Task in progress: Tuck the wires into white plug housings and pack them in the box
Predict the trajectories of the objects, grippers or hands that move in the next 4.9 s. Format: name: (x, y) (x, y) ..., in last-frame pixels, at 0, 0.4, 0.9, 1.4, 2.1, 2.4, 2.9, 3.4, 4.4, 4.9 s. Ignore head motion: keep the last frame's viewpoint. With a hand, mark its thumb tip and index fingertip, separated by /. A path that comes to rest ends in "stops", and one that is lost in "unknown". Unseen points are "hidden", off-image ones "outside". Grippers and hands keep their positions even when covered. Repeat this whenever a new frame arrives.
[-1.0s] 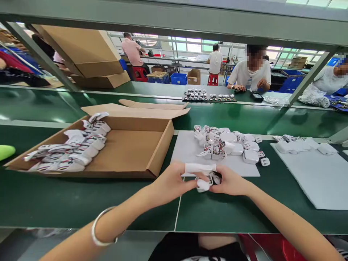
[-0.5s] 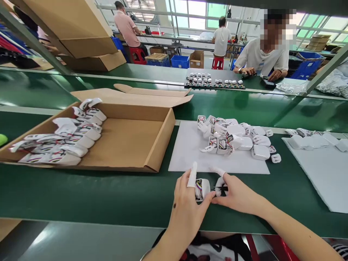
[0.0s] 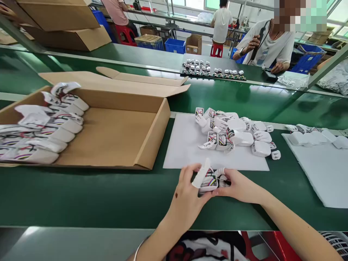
white plug housing with wires and attached cap: (209, 181) (209, 184) (208, 186) (210, 186) (207, 186) (208, 186) (209, 189) stops
black metal tweezers: (225, 182) (229, 182) (226, 180) (224, 177) (224, 177) (224, 174) (228, 187) (232, 205) (249, 184) (231, 184)
left hand: (211, 187)/(209, 162) (209, 190)/(207, 176) (209, 191)/(205, 184) (203, 198)/(204, 186) (206, 195)/(203, 193) (206, 197)/(204, 197) (207, 196)/(210, 192) (208, 195)/(213, 188) stops
right hand: (213, 194)/(214, 183) (212, 192)/(214, 185) (209, 188)/(216, 187) (208, 185)/(215, 184) (211, 185)/(213, 180) (212, 179)/(215, 175) unknown

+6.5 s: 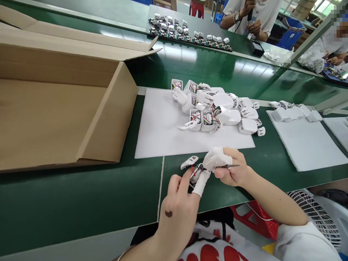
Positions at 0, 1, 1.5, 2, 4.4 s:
black metal tweezers: (223, 167) (220, 166) (210, 162) (228, 159) (229, 156)
right hand: (217, 175)/(206, 173) (217, 172)/(207, 173) (208, 159)/(206, 170) (229, 159)/(215, 168) (228, 146)/(223, 159)

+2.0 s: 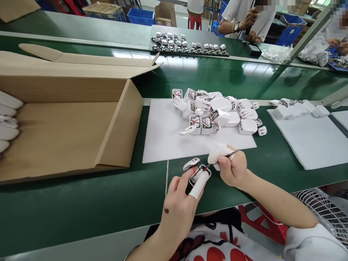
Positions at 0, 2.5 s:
right hand: (222, 159)/(212, 168) (224, 147)/(221, 160)

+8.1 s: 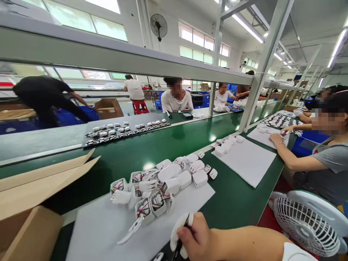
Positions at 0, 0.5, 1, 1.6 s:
black metal tweezers: (180, 243) (180, 250) (180, 254) (179, 258)

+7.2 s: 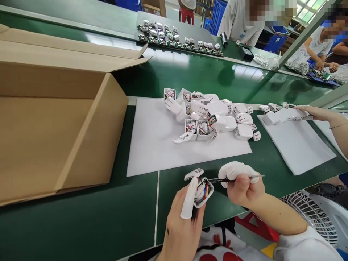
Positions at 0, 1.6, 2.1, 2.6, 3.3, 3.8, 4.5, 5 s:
black metal tweezers: (234, 179) (224, 176) (229, 190) (221, 179) (225, 175) (223, 177) (228, 179) (231, 189)
left hand: (200, 198)/(196, 180) (201, 198)/(197, 181) (200, 200)/(198, 182) (200, 199)/(197, 181) (201, 200)/(201, 183) (202, 201)/(202, 184) stops
right hand: (234, 175)/(224, 179) (223, 160)/(219, 177) (221, 176)/(224, 190) (210, 169)/(216, 185) (224, 165)/(219, 180) (223, 170)/(217, 184) (226, 170)/(219, 182) (225, 186)/(217, 195)

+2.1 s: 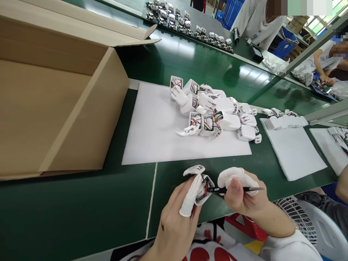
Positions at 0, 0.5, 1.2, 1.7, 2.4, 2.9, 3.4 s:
black metal tweezers: (232, 190) (225, 178) (230, 175) (228, 177) (232, 179) (236, 189) (250, 176)
right hand: (225, 175)/(226, 189) (214, 167)/(219, 184) (230, 164)/(222, 179) (228, 169)/(220, 182) (232, 169)/(222, 181) (230, 186)/(219, 195) (253, 169)/(235, 180)

